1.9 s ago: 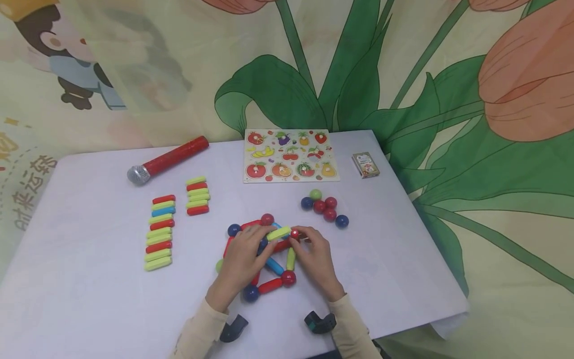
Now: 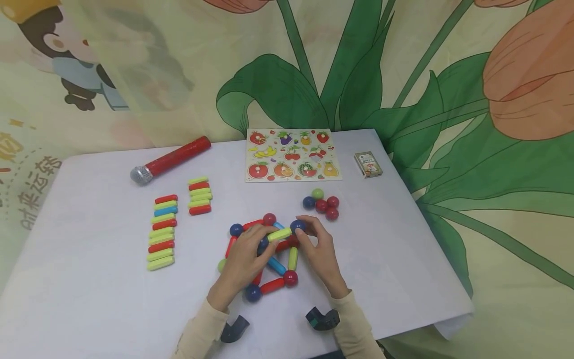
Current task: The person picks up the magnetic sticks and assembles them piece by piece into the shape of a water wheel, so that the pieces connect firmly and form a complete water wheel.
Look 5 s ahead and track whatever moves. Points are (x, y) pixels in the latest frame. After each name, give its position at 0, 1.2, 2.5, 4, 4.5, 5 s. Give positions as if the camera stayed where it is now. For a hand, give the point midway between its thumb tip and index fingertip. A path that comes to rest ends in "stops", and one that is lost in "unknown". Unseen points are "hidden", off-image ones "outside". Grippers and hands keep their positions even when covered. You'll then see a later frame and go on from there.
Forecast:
blue magnetic ball: (298, 227) (272, 199) stops
red magnetic stick: (200, 210) (201, 210) (251, 251) (284, 230) stops
lime green magnetic stick: (280, 234) (268, 214) stops
left hand: (277, 241) (201, 213) (250, 255) (262, 233) (203, 208) (205, 211)
right hand: (295, 225) (297, 261) (286, 247) (292, 227) (301, 241) (301, 241)

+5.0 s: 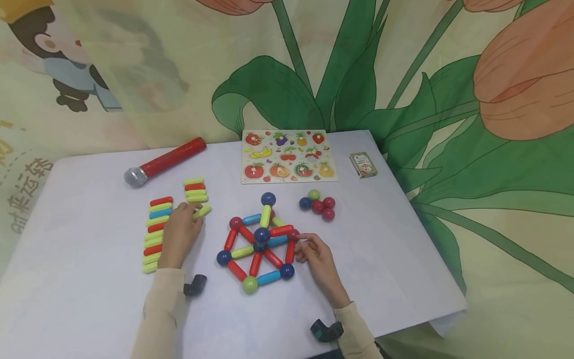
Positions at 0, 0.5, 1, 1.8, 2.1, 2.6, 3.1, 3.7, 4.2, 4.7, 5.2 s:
blue magnetic ball: (268, 199) (268, 199) (268, 199) (268, 199) (268, 199) (268, 199) (268, 199) (268, 199) (268, 199) (269, 200) (252, 196)
red magnetic stick: (282, 230) (282, 230) (282, 230) (282, 231) (280, 231) (279, 232) (279, 230) (278, 230) (279, 229) (279, 230) (277, 217)
lime green magnetic stick: (202, 212) (268, 238) (298, 237) (297, 231) (297, 230) (297, 230) (295, 230) (295, 230) (295, 232) (294, 234) (287, 215)
red magnetic ball: (328, 214) (328, 214) (328, 214) (328, 214) (328, 214) (328, 214) (327, 215) (302, 222) (297, 225) (297, 225) (289, 204)
left hand: (201, 212) (264, 241) (287, 244) (276, 234) (276, 235) (274, 235) (275, 236) (274, 234) (265, 228) (228, 249) (214, 232)
right hand: (298, 242) (286, 247) (294, 237) (293, 233) (292, 232) (299, 227) (325, 219) (300, 221) (300, 225) (286, 274) (298, 253)

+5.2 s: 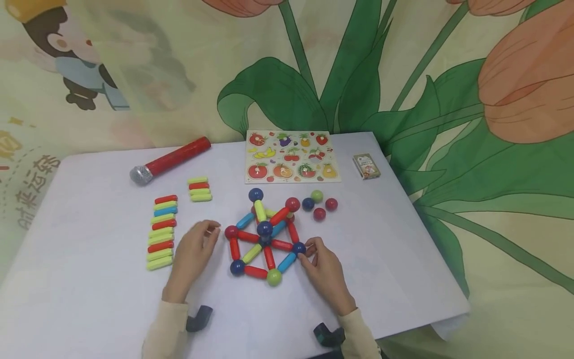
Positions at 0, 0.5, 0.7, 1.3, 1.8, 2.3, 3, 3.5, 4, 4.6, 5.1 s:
blue magnetic ball: (256, 195) (255, 195) (255, 195) (254, 196) (237, 212) stops
red magnetic ball: (292, 204) (292, 205) (292, 205) (291, 204) (275, 203) stops
lime green magnetic stick: (201, 197) (204, 199) (209, 203) (236, 223) (234, 254) (272, 259) (282, 235) stops
lime green magnetic stick: (200, 191) (200, 191) (200, 191) (200, 191) (200, 191) (200, 191) (200, 191) (200, 191) (200, 191) (207, 195) (260, 221)
lime green magnetic stick: (260, 211) (260, 211) (260, 211) (259, 212) (250, 225) (246, 220) stops
left hand: (218, 230) (200, 200) (208, 205) (236, 226) (236, 256) (273, 263) (237, 243) (238, 242) (201, 192) (202, 195) (254, 226)
right hand: (301, 253) (300, 252) (300, 252) (299, 250) (299, 241) (277, 256) (287, 232) (317, 218) (322, 222) (323, 222) (301, 226)

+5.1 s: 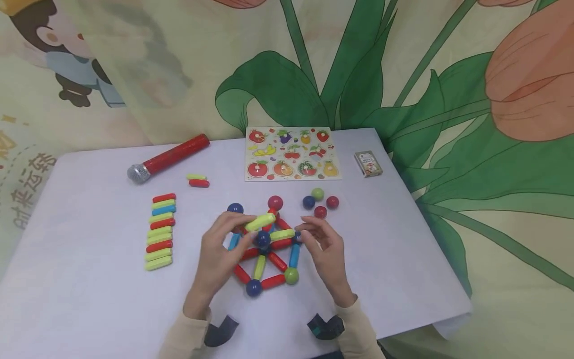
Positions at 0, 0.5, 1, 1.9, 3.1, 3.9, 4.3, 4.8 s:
blue magnetic ball: (235, 209) (235, 209) (235, 209) (235, 209) (235, 209) (234, 214) (227, 225) (227, 226)
red magnetic ball: (275, 202) (275, 202) (275, 202) (275, 202) (275, 202) (275, 205) (260, 201) (259, 200)
lime green magnetic stick: (283, 234) (282, 234) (282, 235) (284, 235) (283, 236) (283, 237) (283, 224) (281, 222)
lime green magnetic stick: (260, 222) (308, 223) (301, 233) (302, 234) hidden (299, 241) (296, 231) (292, 219)
red magnetic ball: (320, 212) (320, 212) (320, 212) (317, 219) (302, 229) (302, 231) (296, 212) (295, 209)
red magnetic stick: (237, 222) (237, 222) (237, 222) (237, 222) (237, 222) (236, 225) (230, 236) (230, 236)
left hand: (254, 227) (281, 237) (277, 240) (277, 241) (278, 241) (228, 258) (203, 213) (201, 190)
right hand: (302, 227) (302, 224) (294, 233) (312, 218) (296, 227) (292, 272) (302, 256) (301, 251)

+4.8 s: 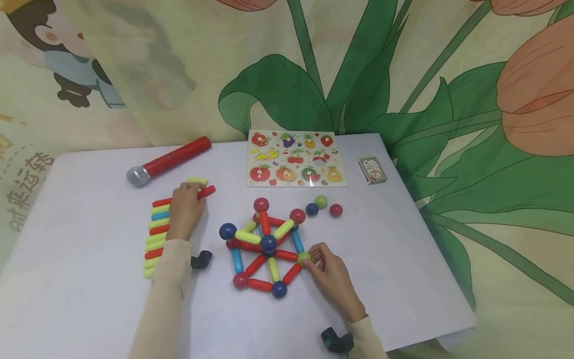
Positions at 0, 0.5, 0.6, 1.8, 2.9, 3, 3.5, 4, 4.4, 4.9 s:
blue magnetic ball: (228, 231) (224, 231) (221, 236) (219, 241) stops
red magnetic stick: (265, 223) (261, 221) (256, 219) stops
lime green magnetic stick: hidden (253, 213) (246, 214) (241, 214) stops
red magnetic ball: (261, 205) (255, 203) (247, 203) (242, 204) stops
lime green magnetic stick: (283, 229) (280, 224) (275, 219) stops
red magnetic ball: (298, 216) (292, 211) (284, 204) (280, 202) stops
red magnetic stick: (205, 192) (216, 215) (213, 221) (283, 233) stops
lime green magnetic stick: (196, 181) (196, 181) (196, 181) (196, 181) (201, 183) (202, 185) (219, 203) (289, 243) (304, 234) (299, 237)
left hand: (202, 194) (211, 217) (212, 223) (201, 210) (194, 181) (195, 185) (217, 207) (283, 249) (276, 238) (278, 236)
right hand: (304, 260) (302, 252) (301, 246) (287, 230) (307, 241) (307, 241) (309, 239) (293, 242) (302, 235) (314, 228)

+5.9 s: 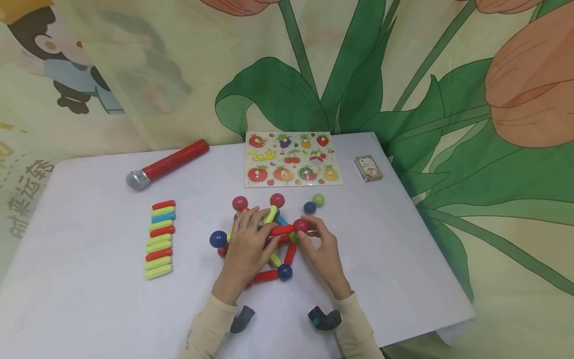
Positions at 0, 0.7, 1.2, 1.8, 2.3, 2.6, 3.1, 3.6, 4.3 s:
blue magnetic ball: (218, 239) (218, 239) (218, 239) (218, 239) (218, 239) (219, 239) (230, 251) (230, 251) (234, 253)
red magnetic ball: (277, 200) (277, 200) (277, 200) (277, 200) (277, 200) (276, 199) (270, 196) stops
red magnetic stick: (282, 230) (281, 229) (281, 229) (281, 229) (281, 229) (282, 227) (285, 220) stops
lime green magnetic stick: (296, 235) (296, 235) (296, 235) (296, 235) (296, 235) (298, 233) (298, 220) stops
red magnetic ball: (300, 226) (300, 225) (300, 225) (300, 225) (300, 225) (300, 224) (300, 211) (301, 210) (299, 205)
lime green magnetic stick: (159, 271) (159, 271) (159, 271) (160, 273) (188, 256) (216, 227) (224, 235) (230, 229) (235, 232)
lime green magnetic stick: (240, 236) (240, 236) (240, 236) (240, 236) (240, 236) (241, 235) (250, 241) stops
red magnetic stick: (223, 249) (223, 249) (223, 249) (223, 249) (223, 249) (223, 249) (233, 262) (233, 262) (238, 263)
left hand: (275, 234) (209, 227) (147, 261) (153, 279) (181, 261) (211, 235) (221, 242) (223, 231) (230, 252)
right hand: (297, 226) (304, 240) (300, 254) (300, 254) (282, 268) (281, 268) (296, 259) (296, 258) (300, 253)

